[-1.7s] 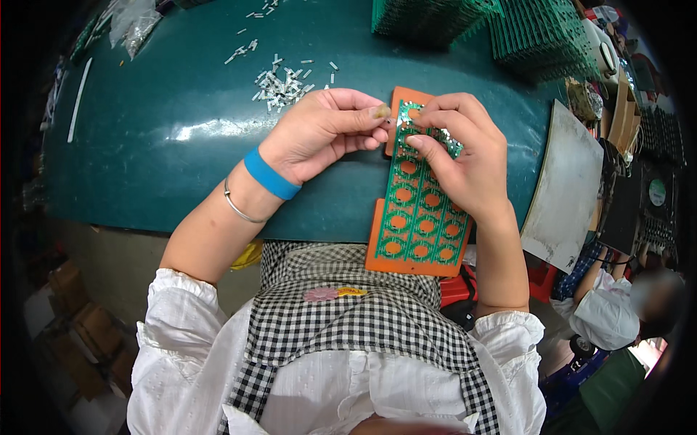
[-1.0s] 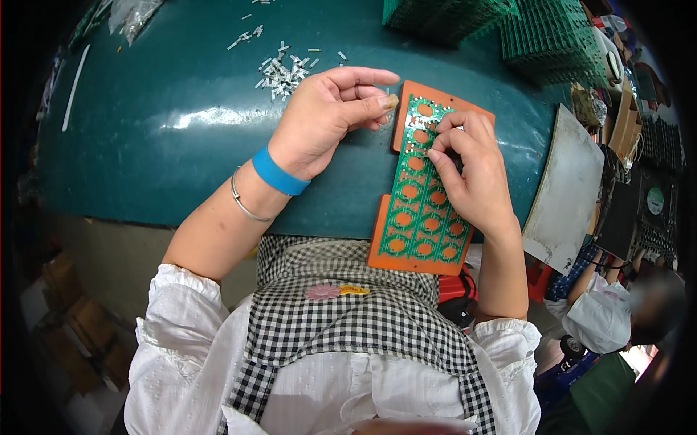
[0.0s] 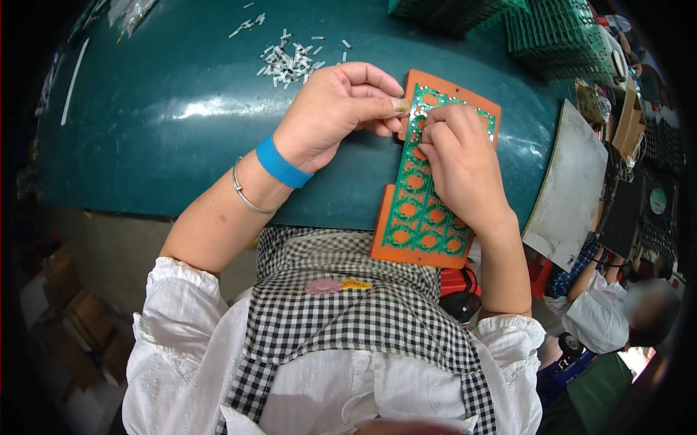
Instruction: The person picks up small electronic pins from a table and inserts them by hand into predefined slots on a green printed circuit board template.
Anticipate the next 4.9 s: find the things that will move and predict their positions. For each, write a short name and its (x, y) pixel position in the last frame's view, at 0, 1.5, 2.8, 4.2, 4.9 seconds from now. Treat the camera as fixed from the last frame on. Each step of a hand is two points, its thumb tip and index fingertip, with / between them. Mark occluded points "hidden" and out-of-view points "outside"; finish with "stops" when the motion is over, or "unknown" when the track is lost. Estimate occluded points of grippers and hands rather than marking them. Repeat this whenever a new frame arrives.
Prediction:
small metal pin: hidden hidden (404, 110) (412, 192) (408, 197)
left hand: (400, 103)/(401, 95) (347, 61)/(346, 51) (393, 108)/(388, 111) (395, 111)/(409, 111) (395, 116)/(396, 113)
right hand: (429, 146)/(436, 135) (435, 169)/(440, 165) (429, 169)/(435, 156) (424, 194)/(432, 191) (419, 198)/(428, 194)

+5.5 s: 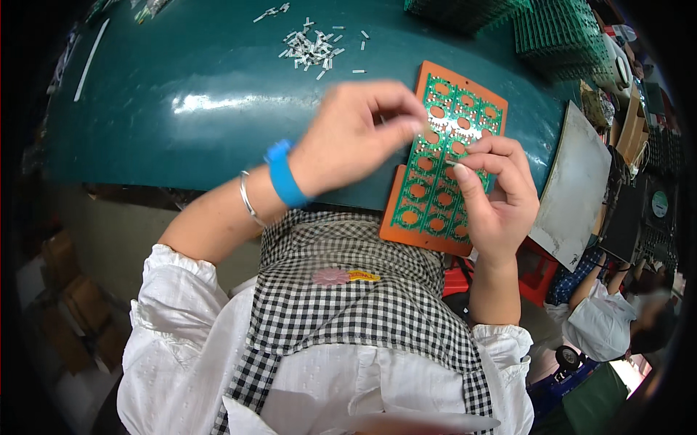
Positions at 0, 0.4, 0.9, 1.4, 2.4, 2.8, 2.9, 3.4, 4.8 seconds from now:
small metal pin: (451, 163) (420, 206) (417, 204) (411, 206) hidden hidden hidden hidden hidden
left hand: (414, 113)/(417, 109) (367, 66)/(357, 64) (370, 72)/(359, 70) (370, 65)/(361, 60) (361, 33)/(355, 31) (361, 32)/(354, 29) (369, 38)/(363, 33) (390, 74)/(389, 67) (373, 48)/(364, 45)
right hand: (455, 170)/(465, 165) (434, 208)/(437, 204) (430, 207)/(436, 204) (422, 211)/(428, 208) (489, 106)/(492, 106) (483, 96)/(487, 96) (481, 95)/(485, 96) (481, 96)/(485, 96) (486, 118)/(489, 116)

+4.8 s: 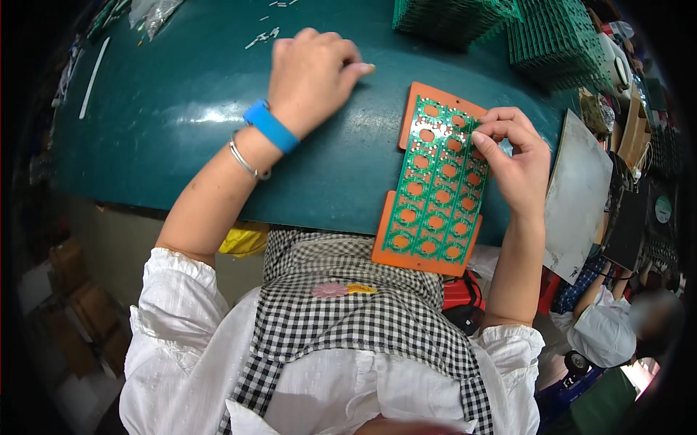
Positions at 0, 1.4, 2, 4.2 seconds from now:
left hand: (364, 71)/(356, 68) (364, 70)/(357, 66) (387, 95)/(384, 89) (369, 75)/(383, 82)
right hand: (478, 136)/(481, 134) (468, 132)/(471, 128) (462, 137)/(467, 131) (463, 156)/(470, 151)

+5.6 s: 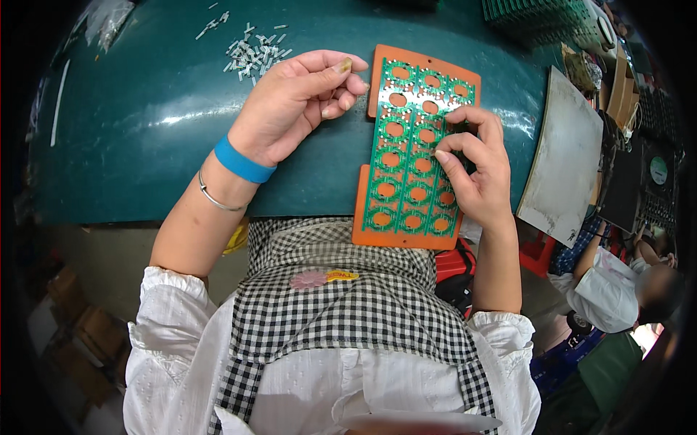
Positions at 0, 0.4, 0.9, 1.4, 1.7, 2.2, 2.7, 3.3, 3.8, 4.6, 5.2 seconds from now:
bunch of small white pins: (347, 75) (342, 69) (349, 82) (350, 86) (355, 83) (372, 107) (316, 57) (331, 62) (343, 72) hidden hidden
small metal pin: hidden hidden hidden hidden hidden (384, 115) (438, 165) (428, 177) (424, 178) hidden hidden
small metal pin: hidden hidden hidden hidden hidden hidden hidden hidden (343, 60) (382, 100) (394, 118)
left hand: (343, 62)/(364, 66) (339, 61)/(362, 68) (350, 68)/(366, 68) (352, 74)/(368, 72) (352, 77)/(363, 84) (384, 108)/(388, 98) (321, 57)/(335, 38) (329, 52)/(353, 49) (345, 62)/(365, 55) (376, 106)/(382, 98) (385, 118)/(397, 121)
right hand: (445, 154)/(449, 149) (445, 156)/(450, 150) (442, 153)/(445, 148) (437, 154)/(439, 148) (440, 148)/(445, 136) (395, 115)/(405, 96) (446, 168)/(452, 164) (437, 181)/(444, 175) (434, 179)/(441, 174) (434, 170)/(440, 157) (406, 121)/(413, 113)

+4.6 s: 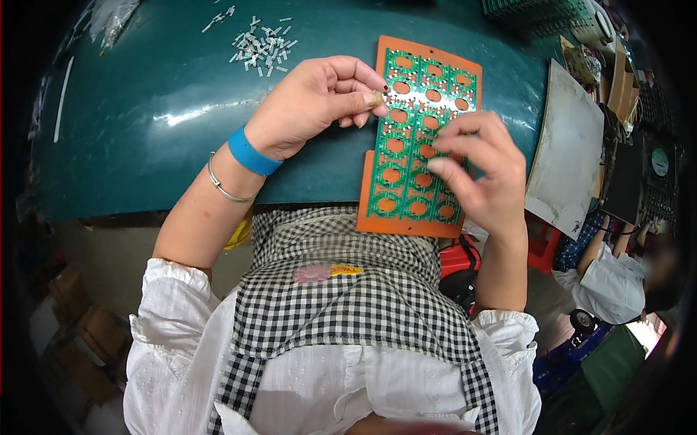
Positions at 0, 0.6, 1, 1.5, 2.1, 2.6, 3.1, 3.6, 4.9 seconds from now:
small metal pin: (386, 90) (397, 107) (408, 106) (428, 198) (424, 195) (422, 195) (424, 196) hidden hidden
left hand: (380, 96)/(386, 88) (388, 107)/(401, 111) (392, 110)/(403, 115) (366, 68)/(380, 77) (361, 63)/(376, 72) (366, 67)/(385, 70) (368, 71)/(389, 72) (393, 92)/(408, 81) (342, 38)/(352, 43)
right hand: (438, 160)/(444, 146) (410, 110)/(416, 102) (420, 108)/(428, 103) (440, 199)/(450, 195) (435, 197)/(444, 194) (431, 198)/(437, 191) (433, 198)/(438, 191) (454, 164)/(463, 154) (481, 77)/(483, 78)

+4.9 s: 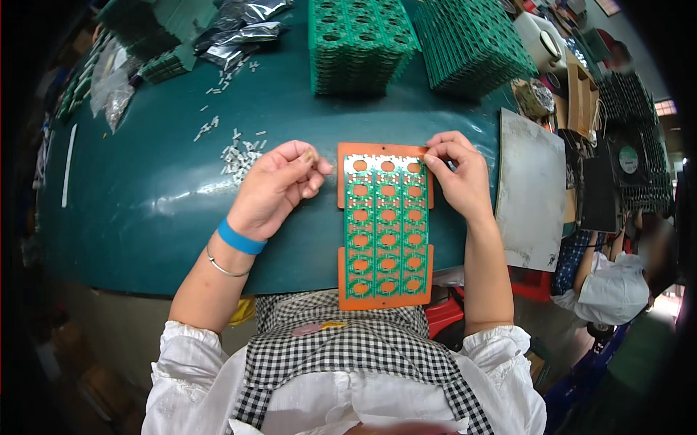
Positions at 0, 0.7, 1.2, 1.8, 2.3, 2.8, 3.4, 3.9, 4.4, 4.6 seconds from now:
small metal pin: hidden hidden hidden (341, 184) (348, 182) (371, 186) (424, 178) (418, 178) hidden hidden
left hand: (311, 155)/(319, 158) (320, 162)/(327, 166) (327, 168)/(335, 170) (334, 174)/(337, 176) (337, 172)/(348, 163) (354, 186)/(362, 171) (310, 154)/(321, 146) (322, 164)/(335, 157) (343, 183)/(356, 164) (353, 195)/(366, 168)
right hand: (429, 157)/(432, 157) (424, 155)/(427, 152) (421, 154)/(426, 152) (422, 158)/(423, 156) (421, 166)/(423, 153) (386, 181)/(389, 177) (430, 181)/(434, 179) (425, 180)/(430, 175) (412, 190)/(412, 179) (371, 198)/(374, 186)

